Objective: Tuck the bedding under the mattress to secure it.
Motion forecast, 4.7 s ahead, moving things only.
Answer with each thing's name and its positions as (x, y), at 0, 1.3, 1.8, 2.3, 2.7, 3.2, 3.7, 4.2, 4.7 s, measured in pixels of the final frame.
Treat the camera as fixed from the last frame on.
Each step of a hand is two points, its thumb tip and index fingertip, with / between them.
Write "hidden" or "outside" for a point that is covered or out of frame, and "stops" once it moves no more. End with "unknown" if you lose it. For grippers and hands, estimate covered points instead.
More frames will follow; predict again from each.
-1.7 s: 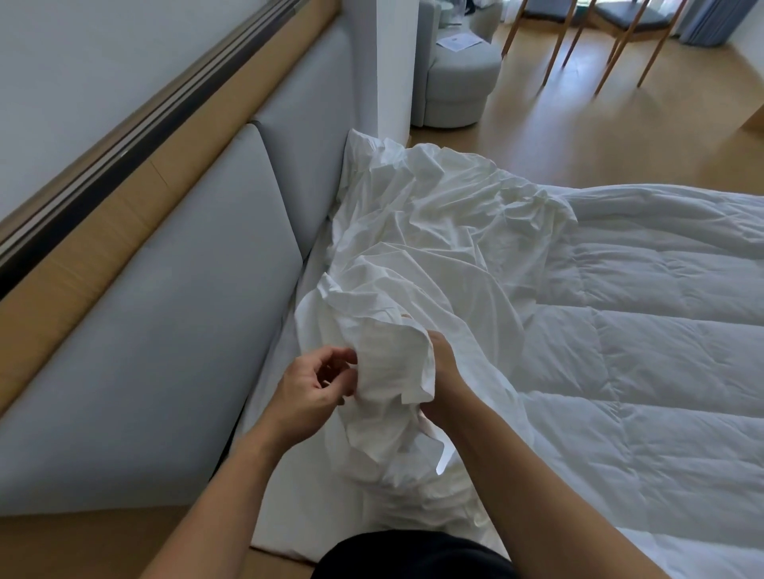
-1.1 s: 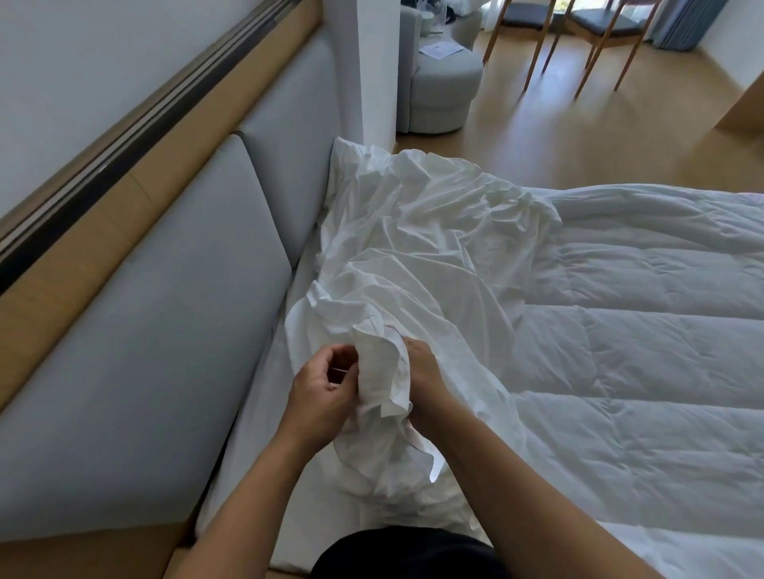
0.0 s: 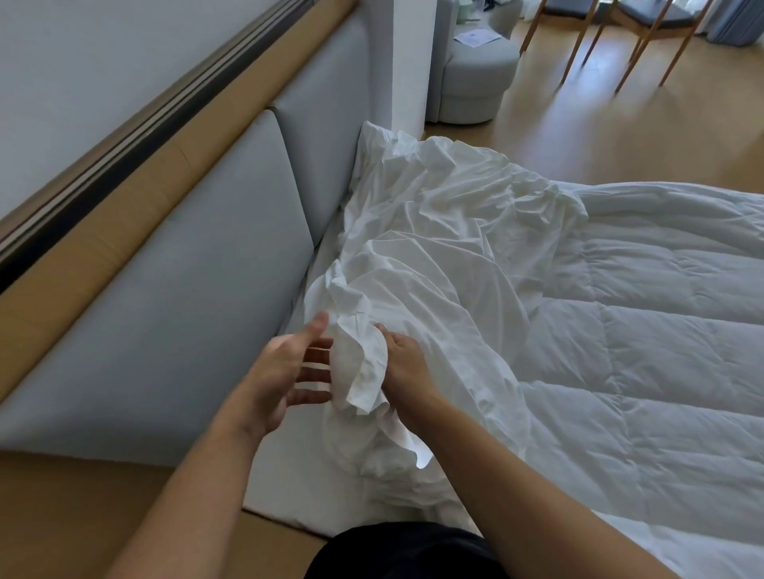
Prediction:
white duvet cover: (430, 293) (445, 286) (444, 280) (466, 260) (473, 266) (478, 267) (500, 273) (486, 262) (455, 261)
white quilted duvet: (651, 352) (651, 352) (651, 352) (651, 352) (651, 352) (651, 352) (651, 352) outside (749, 388)
left hand: (340, 320)/(344, 348) (356, 284)/(330, 287) (313, 236)/(309, 237) (433, 280)/(444, 198) (451, 281)/(454, 272) (446, 256)/(449, 252) (453, 240)/(453, 241) (409, 257)/(418, 251) (388, 285)/(420, 263)
right hand: (374, 328)/(356, 353) (375, 370)/(403, 328) (459, 328)/(465, 329) (459, 291)/(454, 288) (497, 298)/(530, 300) (557, 430)/(570, 407) (480, 424)/(529, 387) (538, 384)/(545, 362) (521, 358)/(523, 361)

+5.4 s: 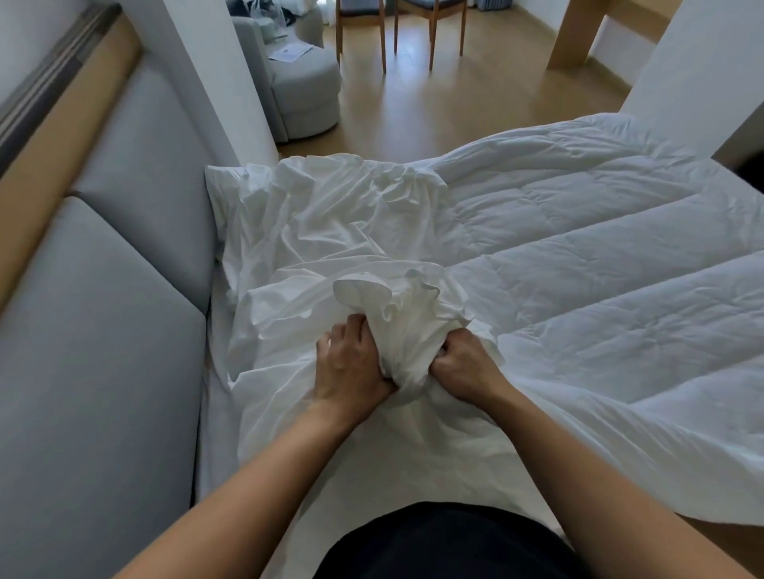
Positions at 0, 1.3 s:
white quilted duvet: (609, 293) (608, 272)
left hand: (393, 379)/(368, 334) (410, 402)/(412, 397)
right hand: (430, 352)/(430, 362) (438, 330)/(433, 327)

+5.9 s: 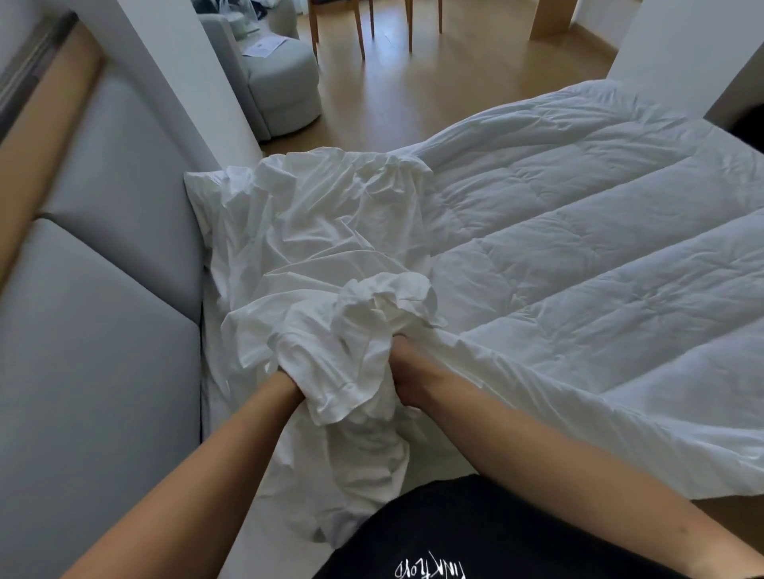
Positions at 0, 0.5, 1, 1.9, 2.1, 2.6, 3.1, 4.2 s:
white duvet cover: hidden hidden (319, 291) (333, 317) (335, 317) (335, 313) (307, 320) (265, 333)
white quilted duvet: hidden hidden (567, 281) (567, 281) (581, 270) (350, 316) stops

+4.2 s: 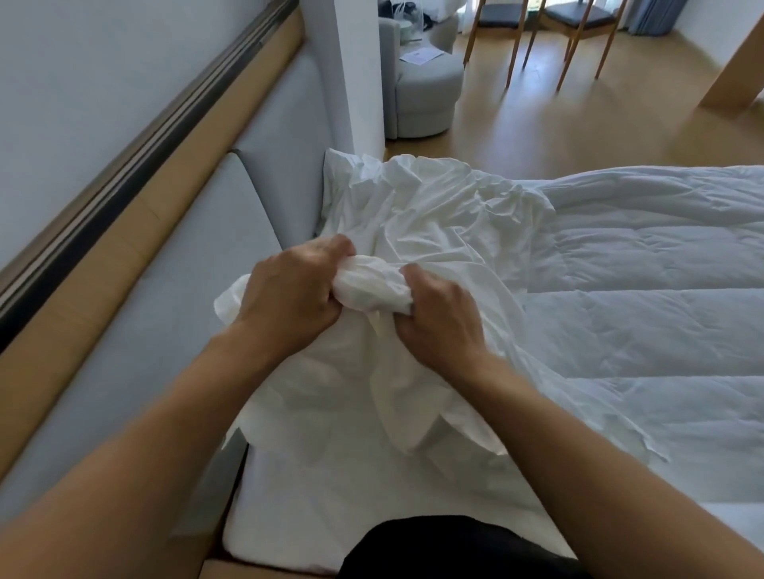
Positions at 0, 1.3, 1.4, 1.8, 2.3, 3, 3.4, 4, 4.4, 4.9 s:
white duvet cover: (406, 298) (364, 298) (369, 296) (362, 296) (364, 285) (377, 273) (391, 257) (379, 288) (382, 290) (420, 296)
left hand: (346, 283)/(348, 257) (255, 295)/(279, 245) (282, 297)/(290, 264) (271, 288)/(262, 285) (256, 256)/(242, 248) (232, 195)/(233, 200) (276, 186)/(287, 169) (238, 188)/(258, 170) (218, 201)/(235, 176) (389, 289)/(397, 275)
right hand: (396, 301)/(405, 291) (390, 242)/(363, 220) (388, 242)/(362, 221) (385, 248)/(356, 228) (370, 266)/(356, 245) (439, 357)/(468, 367) (341, 252)/(362, 253) (402, 341)/(432, 296) (403, 327)/(408, 326) (423, 333)/(456, 287)

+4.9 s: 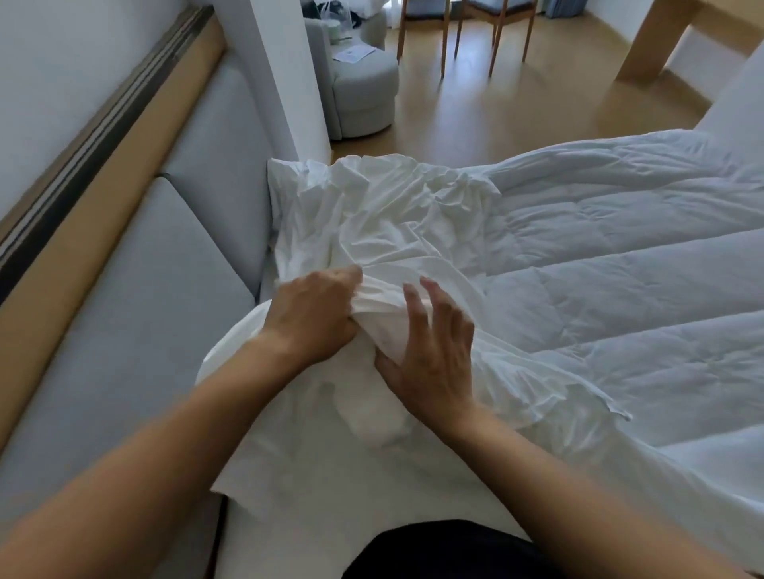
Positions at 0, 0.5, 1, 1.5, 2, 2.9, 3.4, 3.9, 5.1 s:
white duvet cover: (376, 304) (402, 301) (425, 305) (479, 308) (531, 320) (509, 322) (523, 335) (609, 361) (647, 327)
left hand: (344, 302)/(350, 287) (307, 281)/(311, 275) (318, 329)/(326, 283) (538, 334)/(543, 322) (609, 366)/(606, 350) (595, 386)/(597, 373) (570, 413)/(568, 409) (591, 439)/(607, 438) (603, 375)/(617, 378)
right hand: (385, 340)/(411, 289) (508, 349)/(522, 357) (566, 344)/(568, 348) (568, 380)/(584, 351) (609, 368)/(621, 362) (641, 353)/(624, 358) (714, 369)/(703, 383) outside outside

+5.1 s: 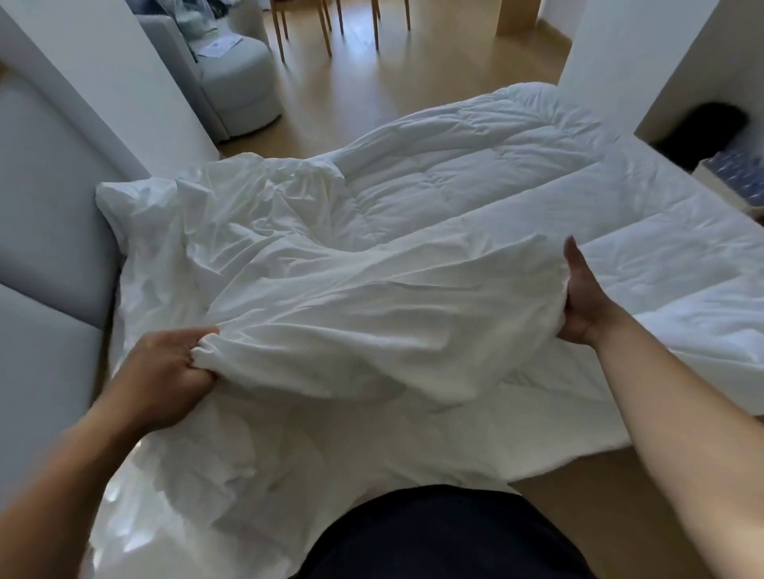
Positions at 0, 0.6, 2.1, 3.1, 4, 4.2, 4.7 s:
white duvet cover: (275, 310) (244, 304) (231, 294) (294, 297) (384, 307) (373, 310) (337, 298)
white quilted duvet: (549, 221) (549, 221) (549, 221) (549, 221) (622, 242) (615, 234) (577, 231)
left hand: (206, 368)/(219, 368) (241, 345)/(232, 342) (329, 294)/(344, 278) (398, 324)/(406, 324) (513, 401)/(461, 336) (507, 362)/(492, 339) (464, 355)/(458, 353)
right hand: (576, 233)/(512, 257) (325, 374)/(336, 326) (377, 351)/(438, 303) (573, 400)/(542, 427) (541, 332)/(506, 320) (555, 318)/(517, 313) (514, 309)/(454, 333)

